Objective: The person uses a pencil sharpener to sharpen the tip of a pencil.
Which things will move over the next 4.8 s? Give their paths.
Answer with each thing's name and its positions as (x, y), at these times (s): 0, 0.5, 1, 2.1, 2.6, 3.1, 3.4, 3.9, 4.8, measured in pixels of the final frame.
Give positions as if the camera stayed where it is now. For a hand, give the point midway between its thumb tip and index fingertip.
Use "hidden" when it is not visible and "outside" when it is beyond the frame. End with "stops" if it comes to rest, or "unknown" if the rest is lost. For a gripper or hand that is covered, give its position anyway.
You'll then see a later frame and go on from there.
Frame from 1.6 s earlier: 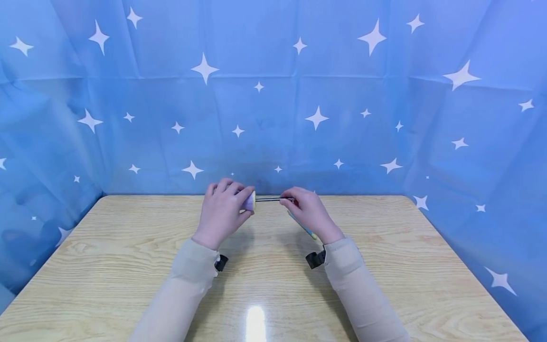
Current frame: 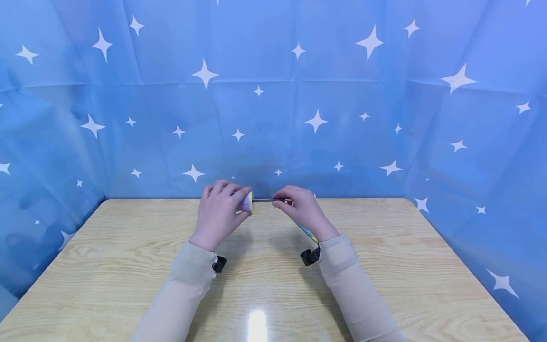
black pencil: (268, 200) (271, 201) (272, 201) (302, 193) (316, 201) (319, 219) (316, 227) (316, 235) (316, 235)
right hand: (279, 202) (282, 204) (283, 203) (317, 195) (329, 205) (332, 225) (328, 233) (325, 236) (309, 227)

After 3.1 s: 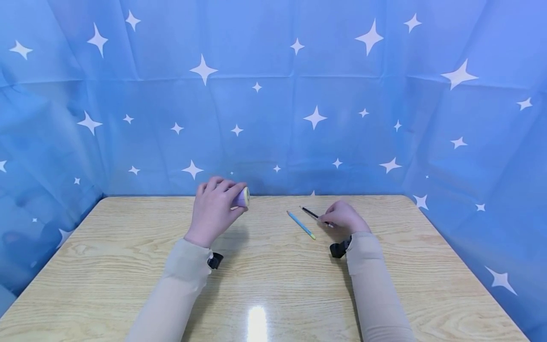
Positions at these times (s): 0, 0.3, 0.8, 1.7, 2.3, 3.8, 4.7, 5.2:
purple and yellow pencil sharpener: (243, 198) (242, 198) (243, 199) (243, 198) (244, 199) (242, 200) (249, 204) (252, 205)
black pencil: (317, 217) (314, 225) (314, 234) stops
blue pencil with yellow end: (301, 224) (301, 224) (301, 224) (300, 225) (299, 227) (283, 199) (275, 202) (275, 202)
left hand: (253, 198) (253, 198) (254, 198) (253, 197) (255, 199) (254, 199) (259, 203) (262, 204)
right hand: (331, 223) (326, 231) (323, 233) (308, 225) (311, 230) (291, 200) (285, 202) (281, 203)

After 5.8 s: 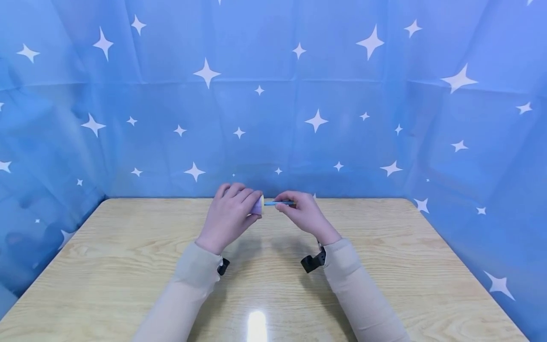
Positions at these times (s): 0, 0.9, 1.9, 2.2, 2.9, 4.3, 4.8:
purple and yellow pencil sharpener: (257, 206) (243, 196) stops
blue pencil with yellow end: (279, 203) (266, 196) stops
left hand: (267, 206) (253, 197) stops
right hand: (281, 205) (284, 195) (288, 194) (289, 194) (290, 196) (287, 200) (291, 200)

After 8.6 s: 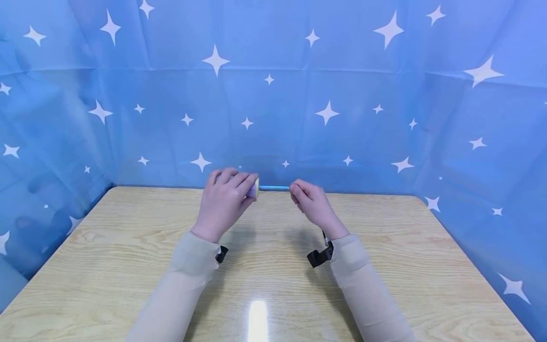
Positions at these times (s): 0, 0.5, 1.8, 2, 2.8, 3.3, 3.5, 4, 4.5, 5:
left hand: (262, 188) (267, 190) (267, 191) (269, 193) (267, 194) (268, 193) (270, 195) (267, 194) (268, 194) (271, 195)
right hand: (299, 193) (304, 193) (303, 195) (303, 195) (292, 193) (293, 196) (294, 198) (289, 195) (289, 198) (293, 197)

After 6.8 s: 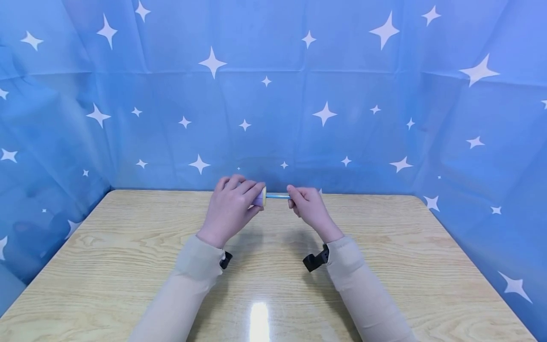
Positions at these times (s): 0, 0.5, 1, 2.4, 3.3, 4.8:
purple and yellow pencil sharpener: (259, 197) (250, 192) (251, 193) (255, 194) (257, 196) (248, 192)

